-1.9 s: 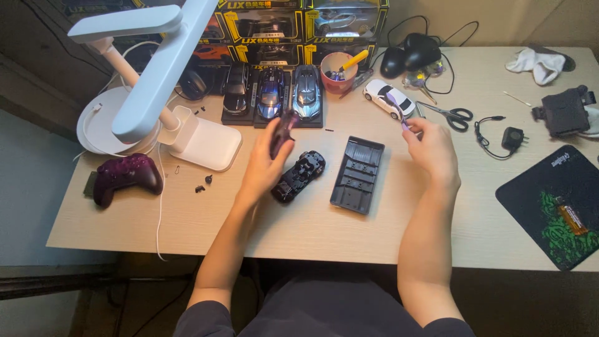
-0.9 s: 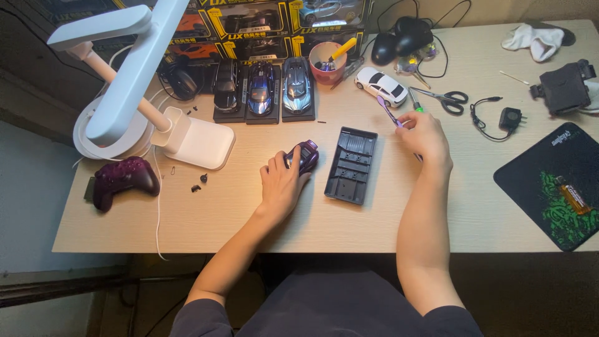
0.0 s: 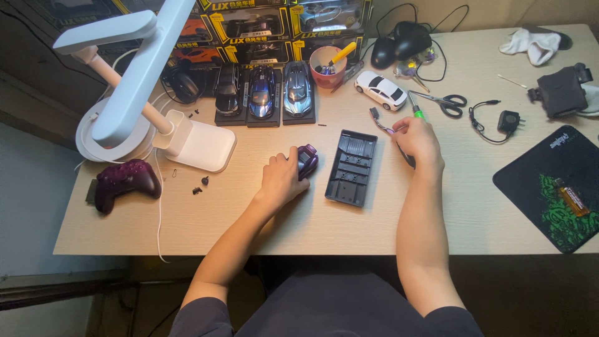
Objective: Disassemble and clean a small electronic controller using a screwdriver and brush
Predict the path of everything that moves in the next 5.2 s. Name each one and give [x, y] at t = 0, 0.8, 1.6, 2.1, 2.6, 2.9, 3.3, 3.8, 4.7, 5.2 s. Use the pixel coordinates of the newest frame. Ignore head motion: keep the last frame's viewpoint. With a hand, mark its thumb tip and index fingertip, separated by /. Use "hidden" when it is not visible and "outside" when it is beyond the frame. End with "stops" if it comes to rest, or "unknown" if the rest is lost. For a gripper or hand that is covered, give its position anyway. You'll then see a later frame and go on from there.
purple toy car body: [301, 162] [294, 164] [297, 156] [291, 148] [294, 144] [294, 144] [290, 150] [285, 151] [283, 163] [258, 148]
black toy car chassis: hidden [298, 170] [299, 165] [294, 156] [296, 150] [296, 150] [291, 157] hidden hidden [255, 148]
left hand: [304, 182]/[294, 157] [303, 172]/[304, 154] [281, 168]/[307, 136] [284, 185]/[292, 135] [291, 164]/[291, 135] [291, 165]/[290, 134] [283, 168]/[288, 135] [279, 162]/[280, 138] [289, 190]/[293, 144] [263, 141]/[268, 135]
right hand: [395, 138]/[393, 131] [346, 140]/[350, 115] [312, 163]/[314, 139] [306, 153]/[309, 129] [308, 142]/[313, 116] [310, 143]/[318, 120] [305, 156]/[308, 132] [303, 157]/[308, 139] [294, 165]/[289, 158] [269, 175]/[270, 168]

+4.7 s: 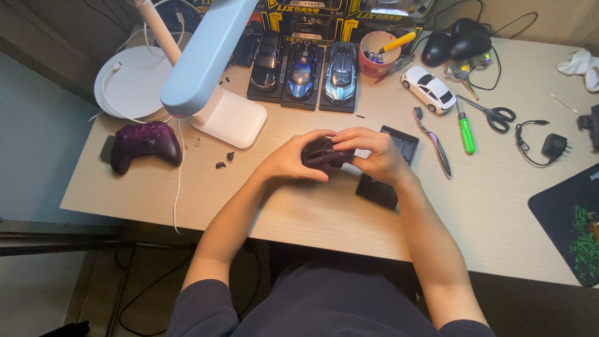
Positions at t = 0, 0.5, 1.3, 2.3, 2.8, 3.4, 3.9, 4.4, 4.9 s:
purple toy car body: [326, 153] [296, 131] [304, 125] [304, 131] [301, 129] stops
small black plastic part: [230, 156] [230, 156] hidden [363, 114] [354, 126] [345, 138] stops
left hand: [328, 181]/[337, 133] [303, 124]/[307, 118] [293, 108]/[317, 114] [284, 110]/[318, 110] [279, 108]/[313, 108] stops
right hand: [338, 157]/[336, 148] [318, 164]/[321, 158] [235, 151]/[232, 153] [366, 120]/[364, 112] [352, 139]/[349, 138] [408, 114]/[409, 112] [457, 120]/[459, 117] [375, 177]/[374, 173] [374, 178]/[374, 176]

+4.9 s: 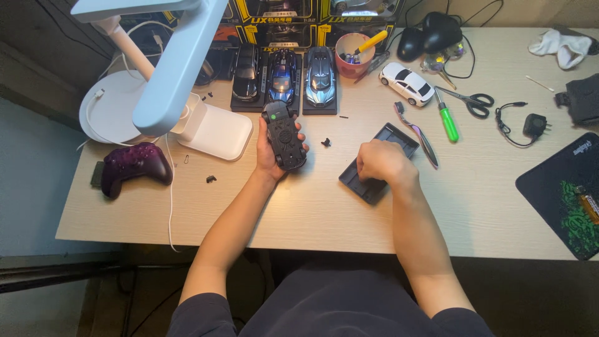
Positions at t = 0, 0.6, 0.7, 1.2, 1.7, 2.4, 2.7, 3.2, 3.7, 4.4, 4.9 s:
purple toy car body: [284, 136] [305, 152] [311, 156] [317, 162] [319, 167] [318, 171] [319, 171] [319, 169] [318, 169] [301, 150] [301, 150]
black toy car chassis: [284, 136] [305, 152] [311, 156] [317, 162] [319, 167] [318, 171] [319, 171] [319, 169] [318, 169] [301, 150] [301, 150]
left hand: [260, 118]/[295, 114] [287, 129]/[321, 134] [296, 131]/[328, 141] [307, 137]/[335, 154] [314, 141]/[339, 164] [312, 144]/[340, 169] [311, 142]/[339, 168] [310, 140]/[340, 166] [309, 140]/[340, 165] [283, 126]/[316, 132] [283, 126]/[315, 134]
right hand: [363, 177]/[362, 175] [350, 137]/[348, 133] [343, 137]/[342, 133] [332, 131]/[333, 126] [336, 139]/[337, 131] [334, 143]/[332, 135] [332, 141]/[329, 133] [332, 139]/[329, 132] [333, 138]/[329, 131] [355, 185]/[358, 186] [351, 177]/[353, 180]

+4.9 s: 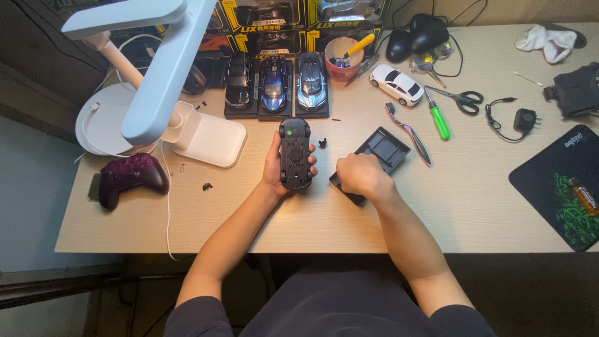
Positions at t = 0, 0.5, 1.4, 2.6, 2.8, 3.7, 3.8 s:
purple toy car body: [295, 154] [296, 154] [296, 154] [302, 134] [302, 116] stops
black toy car chassis: [295, 154] [296, 154] [296, 154] [302, 134] [302, 116] stops
black rectangular plastic tray: [370, 166] [365, 169] [358, 173] [367, 167] stops
left hand: [277, 131]/[308, 137] [277, 132]/[310, 135] [277, 132]/[309, 136] [279, 115]/[312, 115] [276, 102]/[308, 96] [279, 104]/[312, 100] [280, 103]/[313, 101]
right hand: [346, 179]/[348, 181] [340, 186]/[343, 188] [331, 189]/[338, 190] [339, 144]/[341, 142] [344, 131]/[342, 131] [323, 140]/[325, 138] [322, 141]/[326, 138]

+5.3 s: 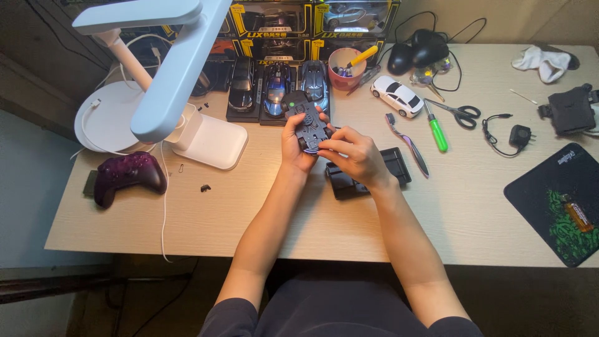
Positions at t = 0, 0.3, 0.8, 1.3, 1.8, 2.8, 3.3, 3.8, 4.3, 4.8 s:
purple toy car body: [306, 124] [306, 123] [307, 123] [306, 122] [306, 122] [302, 121] [303, 119] [304, 127] [288, 125] [286, 128]
black toy car chassis: [307, 124] [307, 123] [308, 123] [307, 122] [307, 122] [302, 121] [305, 121] [303, 129] [290, 131] [287, 134]
left hand: [307, 115]/[315, 105] [307, 115]/[315, 105] [308, 117]/[318, 107] [307, 117]/[318, 107] [305, 115]/[316, 106] [297, 107]/[309, 105] [288, 104]/[307, 103] [273, 100]/[294, 102] [252, 110]/[271, 104] [249, 118]/[268, 110]
right hand: [320, 148]/[321, 144] [319, 149]/[321, 147] [320, 149]/[323, 141] [317, 151]/[319, 140] [319, 150]/[318, 148] [319, 150]/[318, 145] [323, 146]/[325, 126] [324, 150]/[324, 127] [313, 148]/[317, 123] [313, 148]/[316, 124]

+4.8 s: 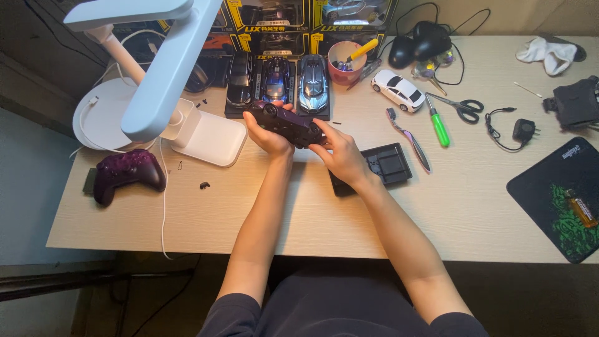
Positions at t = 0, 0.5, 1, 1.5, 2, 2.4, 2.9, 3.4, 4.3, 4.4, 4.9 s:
purple toy car body: [285, 124] [292, 131] [300, 144] [310, 154] [307, 149] [306, 147] [306, 142] [298, 126] stops
black toy car chassis: [285, 130] hidden hidden hidden hidden hidden hidden [300, 127] stops
left hand: [246, 114]/[266, 106] [258, 130]/[279, 117] [291, 162]/[299, 133] [314, 170]/[314, 142] [306, 165]/[308, 138] [306, 163]/[308, 136] [308, 152]/[308, 131] [274, 97]/[279, 96] [280, 93]/[286, 96] stops
right hand: [312, 144]/[314, 119] [309, 147]/[312, 124] [309, 147]/[310, 128] [309, 145]/[313, 134] [312, 146]/[316, 139] [308, 148]/[315, 139] [309, 148]/[314, 137] [307, 158]/[307, 129] [309, 159]/[307, 135] stops

